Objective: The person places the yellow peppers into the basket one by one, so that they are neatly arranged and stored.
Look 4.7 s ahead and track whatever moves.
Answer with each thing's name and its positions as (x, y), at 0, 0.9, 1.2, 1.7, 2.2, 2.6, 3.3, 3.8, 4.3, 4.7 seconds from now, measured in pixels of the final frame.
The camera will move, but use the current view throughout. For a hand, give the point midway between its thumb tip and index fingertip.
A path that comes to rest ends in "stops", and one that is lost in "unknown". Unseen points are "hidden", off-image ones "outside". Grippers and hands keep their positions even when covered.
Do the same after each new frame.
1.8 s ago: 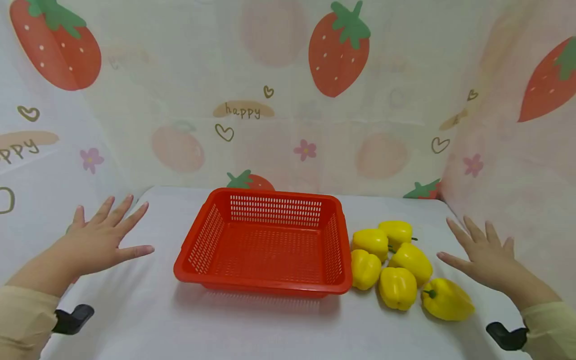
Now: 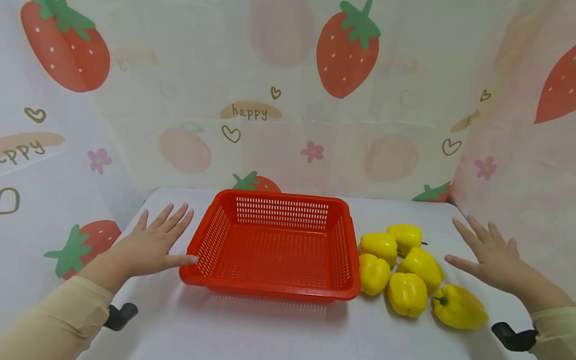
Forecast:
yellow bell pepper: (460, 308) (460, 308) (460, 308) (458, 307) (459, 307) (464, 305) (466, 295) stops
left hand: (199, 231) (208, 244) (208, 251) (210, 254) stops

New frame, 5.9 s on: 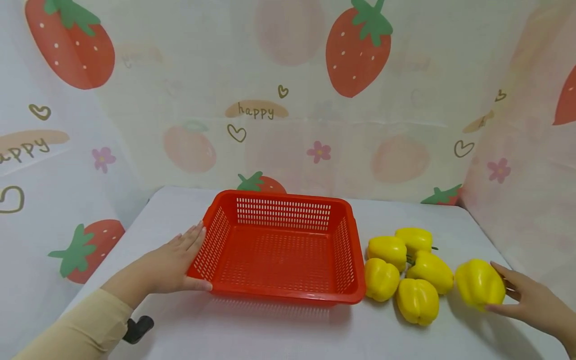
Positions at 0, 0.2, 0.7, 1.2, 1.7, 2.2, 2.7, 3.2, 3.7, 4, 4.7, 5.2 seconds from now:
yellow bell pepper: (480, 285) (477, 273) (438, 238) (402, 223) (374, 210) (348, 208) (323, 201) (293, 211) (267, 218) (257, 218) (247, 219) (239, 226)
right hand: (468, 277) (465, 267) (430, 234) (397, 219) (371, 206) (346, 204) (321, 198) (293, 207) (267, 214) (258, 214) (246, 216) (239, 224)

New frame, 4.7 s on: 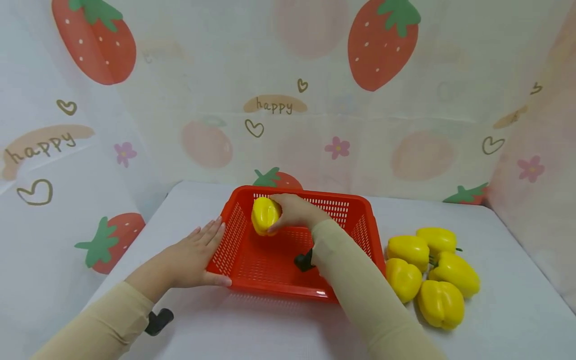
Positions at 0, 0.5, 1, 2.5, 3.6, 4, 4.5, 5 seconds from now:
yellow bell pepper: (265, 216) (256, 222) (256, 224) (258, 231) stops
right hand: (263, 212) (256, 220) (255, 224) (261, 212) (277, 199) (296, 194) (319, 188) (345, 191)

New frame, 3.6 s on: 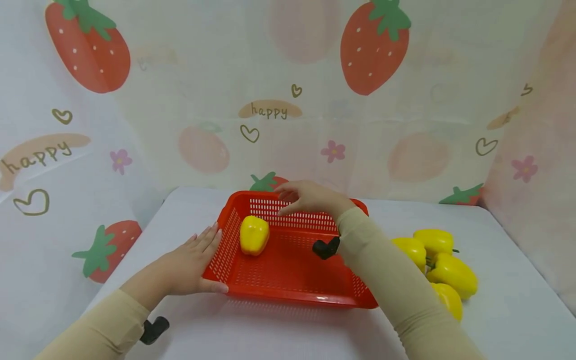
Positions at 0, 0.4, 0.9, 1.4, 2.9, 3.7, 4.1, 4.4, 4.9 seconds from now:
right hand: (272, 203) (291, 198) (314, 192) (340, 194) (434, 233) (436, 256) (434, 262) (435, 263) (440, 263)

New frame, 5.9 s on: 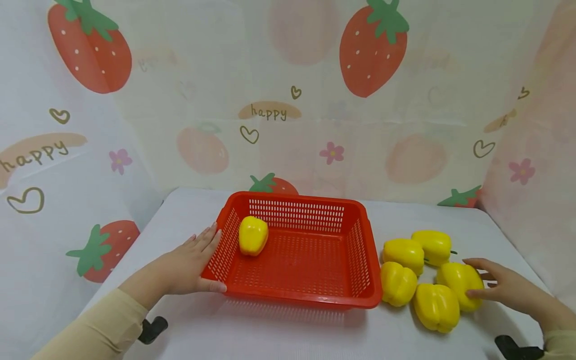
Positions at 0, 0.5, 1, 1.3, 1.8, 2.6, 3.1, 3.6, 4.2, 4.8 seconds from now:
yellow bell pepper: (460, 286) (460, 285) (460, 283) (464, 280) (470, 270) (446, 249) (418, 234) (396, 218) (364, 207) (338, 205)
right hand: (447, 269) (447, 273) (447, 273) (452, 270) (458, 261) (437, 241) (410, 227) (388, 212) (359, 202) (334, 199)

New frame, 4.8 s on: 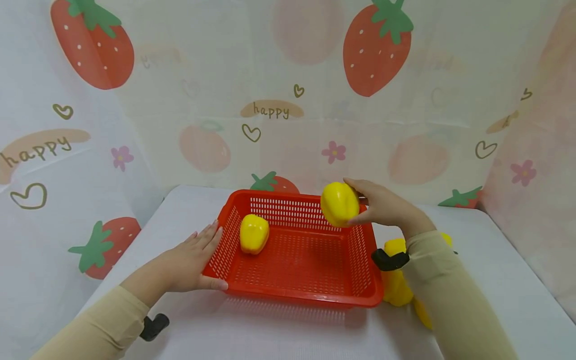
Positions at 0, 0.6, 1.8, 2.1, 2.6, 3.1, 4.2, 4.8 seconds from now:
yellow bell pepper: (339, 204) (315, 206) (294, 221) (292, 228) (291, 232) (287, 232) stops
right hand: (336, 199) (313, 201) (290, 216) (289, 220) (287, 227) (284, 225) (284, 224) (285, 219)

